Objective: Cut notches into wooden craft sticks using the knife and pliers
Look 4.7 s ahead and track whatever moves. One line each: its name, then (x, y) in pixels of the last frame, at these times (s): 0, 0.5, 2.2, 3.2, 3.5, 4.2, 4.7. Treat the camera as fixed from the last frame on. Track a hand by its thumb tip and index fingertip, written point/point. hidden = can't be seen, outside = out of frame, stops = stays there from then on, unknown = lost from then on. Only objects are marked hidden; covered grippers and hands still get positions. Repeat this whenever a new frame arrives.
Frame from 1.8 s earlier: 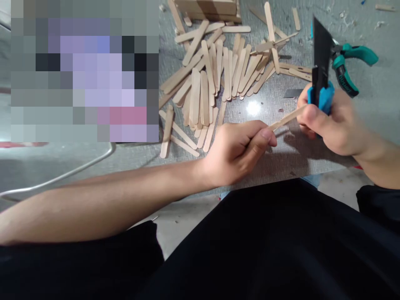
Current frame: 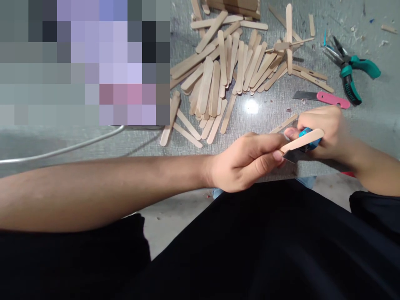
wooden craft stick: (294, 145) (296, 150) (301, 156) (292, 138) (285, 128) (262, 99) (264, 100)
blue utility knife: (306, 142) (304, 148) (305, 153) (308, 134) (309, 128) (319, 81) (304, 99)
left hand: (294, 158)/(275, 172) (300, 166)/(274, 174) (302, 172)/(263, 178) (296, 156)/(268, 171) (288, 144)/(273, 169) (270, 108)/(264, 135) (270, 111)/(262, 137)

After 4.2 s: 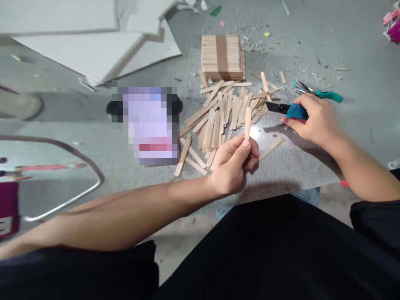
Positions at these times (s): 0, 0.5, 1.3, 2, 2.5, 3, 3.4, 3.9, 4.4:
wooden craft stick: (248, 132) (249, 132) (249, 127) (251, 131) (254, 132) (255, 131) (254, 130) (255, 129) (258, 132)
blue utility knife: (292, 111) (281, 123) stops
teal-handled needle-nose pliers: (316, 95) (311, 95) (324, 96) (295, 139) stops
left hand: (252, 138)/(254, 157) (254, 140)/(253, 159) (253, 136)/(259, 152) (252, 143)/(263, 152) (254, 143)/(267, 152) (256, 141)/(266, 153) (256, 138)/(254, 160) (254, 137)/(257, 153) (256, 141)/(252, 152)
right hand: (280, 119)/(288, 110) (299, 100)/(298, 95) (317, 105)/(320, 105) (299, 145)/(287, 135) (297, 147)/(284, 137) (296, 147)/(285, 138) (297, 145)/(283, 137) (296, 146)/(285, 139) (291, 149)/(285, 142)

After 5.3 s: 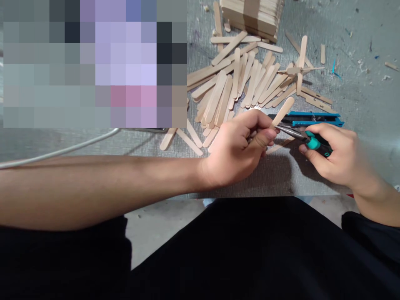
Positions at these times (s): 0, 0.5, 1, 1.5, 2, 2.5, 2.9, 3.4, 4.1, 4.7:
wooden craft stick: (279, 117) (278, 120) (278, 120) (281, 122) (282, 112) (284, 115) (285, 118) (288, 123) (274, 106) (279, 107)
teal-handled needle-nose pliers: (312, 141) (312, 143) (311, 140) (314, 138) (314, 134) (315, 135) (316, 138) (317, 139) (309, 145) (298, 155)
left hand: (273, 131)/(266, 140) (276, 132)/(264, 141) (284, 135)/(262, 137) (306, 143)/(270, 143) (289, 122)/(265, 132) (288, 127)/(269, 135) (286, 130)/(269, 138) (282, 134)/(270, 141) (280, 121)/(271, 124) (286, 124)/(272, 128)
right hand: (301, 145)/(299, 137) (301, 146)/(302, 137) (296, 144)/(301, 135) (306, 142)/(302, 135) (305, 139)/(300, 129) (304, 142)/(298, 128) (304, 144)/(299, 135) (303, 145)/(299, 137) (302, 150)/(301, 136) (308, 120)/(304, 107)

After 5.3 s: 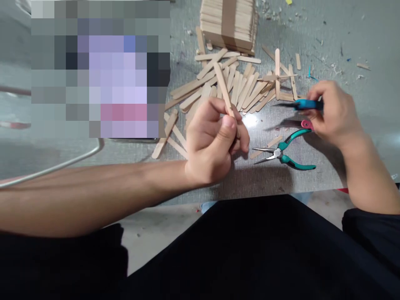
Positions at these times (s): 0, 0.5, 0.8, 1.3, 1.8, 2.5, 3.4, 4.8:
wooden craft stick: (226, 98) (268, 141) (271, 144) (266, 146) (267, 145) (268, 157) (271, 164) (276, 170)
blue utility knife: (308, 104) (282, 149) (282, 151) (283, 153) (282, 153) (287, 156) (286, 162) (289, 166)
left hand: (237, 113)/(231, 122) (271, 163)/(256, 157) (269, 157)/(260, 162) (270, 159)/(250, 164) (264, 165)/(256, 167) (268, 173)/(256, 175) (277, 181)/(256, 180) (277, 178)/(257, 184)
right hand: (299, 108)/(305, 102) (278, 143)/(282, 146) unknown

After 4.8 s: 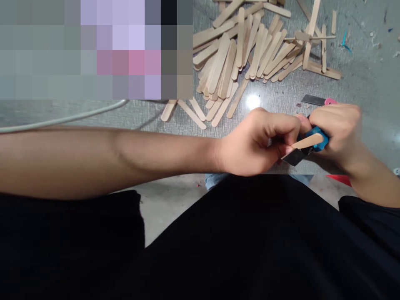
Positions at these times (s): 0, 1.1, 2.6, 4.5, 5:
wooden craft stick: (302, 144) (302, 139) (305, 126) (302, 134) (305, 134)
blue utility knife: (314, 142) (312, 142) (319, 133) (319, 136) (320, 138)
left hand: (303, 153)/(279, 157) (291, 158)/(281, 162) (315, 158)/(287, 141) (295, 162)/(279, 150) (308, 164)/(285, 148)

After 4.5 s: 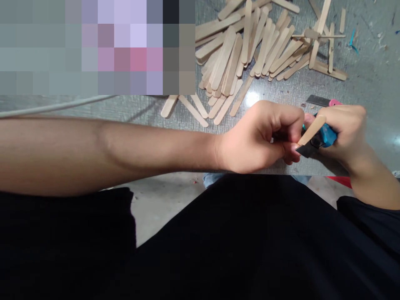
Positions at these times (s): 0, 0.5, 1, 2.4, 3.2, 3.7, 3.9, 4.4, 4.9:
wooden craft stick: (309, 135) (313, 136) (310, 139) (309, 134) (315, 132) (316, 123) (318, 124) (316, 126) (315, 135)
left hand: (300, 163)/(285, 151) (314, 166)/(291, 150) (290, 160)/(288, 159) (307, 163)/(278, 145) (323, 168)/(292, 148) (310, 142)/(293, 138) (317, 145)/(297, 139) (314, 147)/(295, 140) (315, 159)/(285, 144)
right hand: (298, 123)/(327, 137) (300, 122)/(328, 139) (303, 123)/(327, 141) (297, 124)/(312, 143) (303, 118)/(332, 133) (302, 119)/(321, 131) (304, 118)/(324, 134) (304, 118)/(327, 134) (305, 119)/(332, 134)

